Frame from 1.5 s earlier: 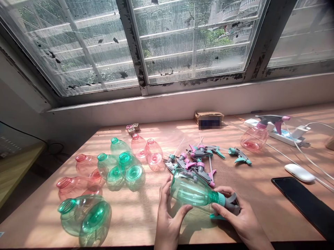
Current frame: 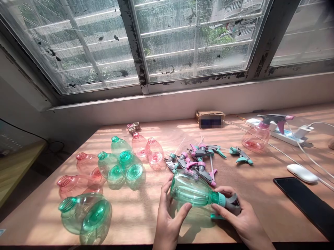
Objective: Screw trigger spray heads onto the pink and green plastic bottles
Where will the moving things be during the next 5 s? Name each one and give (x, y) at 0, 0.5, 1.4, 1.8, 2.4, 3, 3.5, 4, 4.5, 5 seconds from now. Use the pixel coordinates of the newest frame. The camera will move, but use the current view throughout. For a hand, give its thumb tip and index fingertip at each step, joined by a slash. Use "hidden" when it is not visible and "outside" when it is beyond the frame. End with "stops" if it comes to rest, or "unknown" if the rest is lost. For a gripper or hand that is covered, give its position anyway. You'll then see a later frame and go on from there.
left hand: (186, 200)/(173, 180) (187, 202)/(173, 181) (187, 201)/(172, 182) (191, 206)/(173, 182) (190, 205)/(172, 180) (186, 201)/(172, 180) (188, 204)/(172, 181) (190, 206)/(173, 181) (187, 203)/(174, 181) (187, 203)/(174, 181)

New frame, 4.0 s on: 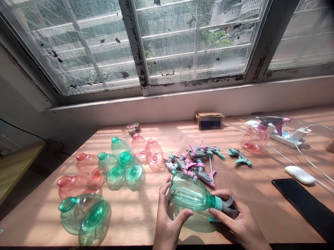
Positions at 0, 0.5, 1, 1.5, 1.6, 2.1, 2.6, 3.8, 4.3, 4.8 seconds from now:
green plastic bottle: (189, 192) (191, 191) (193, 191) (196, 194) (196, 194) (194, 193) (191, 201) (202, 167) (218, 146) (230, 132)
grey and teal spray head: (228, 207) (230, 206) (232, 205) (234, 207) (234, 207) (232, 206) (232, 212) (249, 184) (242, 138) (239, 116)
left hand: (189, 207)/(172, 182) (186, 204)/(173, 182) (186, 204)/(174, 182) (188, 207)/(175, 184) (191, 212)/(176, 185) (187, 206)/(176, 184) (184, 210)/(173, 182) (180, 194)/(175, 177) (180, 196)/(179, 182) (182, 201)/(182, 187)
right hand: (212, 207)/(213, 199) (214, 205)/(214, 197) (214, 204)/(215, 197) (217, 203)/(217, 198) (218, 204)/(217, 198) (216, 204)/(215, 198) (215, 213)/(213, 200) (250, 191)/(247, 178) unknown

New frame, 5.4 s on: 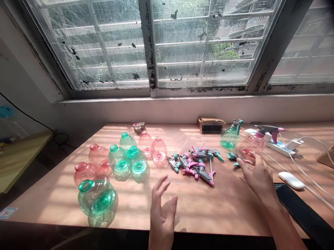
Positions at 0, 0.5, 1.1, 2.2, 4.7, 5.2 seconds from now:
green plastic bottle: (98, 199) (115, 191) (174, 181) (184, 183) stops
grey and teal spray head: (236, 159) (238, 164) (238, 183) (215, 193) (220, 198) (220, 198)
left hand: (171, 193)/(170, 181) (133, 186)/(90, 189) (176, 186)/(161, 168) (181, 188)/(168, 171) unknown
right hand: (240, 157)/(248, 150) (235, 162)/(237, 159) (238, 183)/(239, 176) (212, 189)/(204, 185) (207, 196)/(206, 191) (207, 196)/(206, 191)

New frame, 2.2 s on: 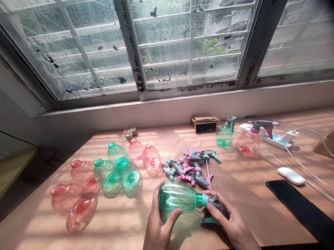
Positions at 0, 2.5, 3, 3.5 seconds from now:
grey and teal spray head: (214, 206) (220, 211) stops
right hand: (209, 202)/(202, 196) (205, 210)/(204, 203) stops

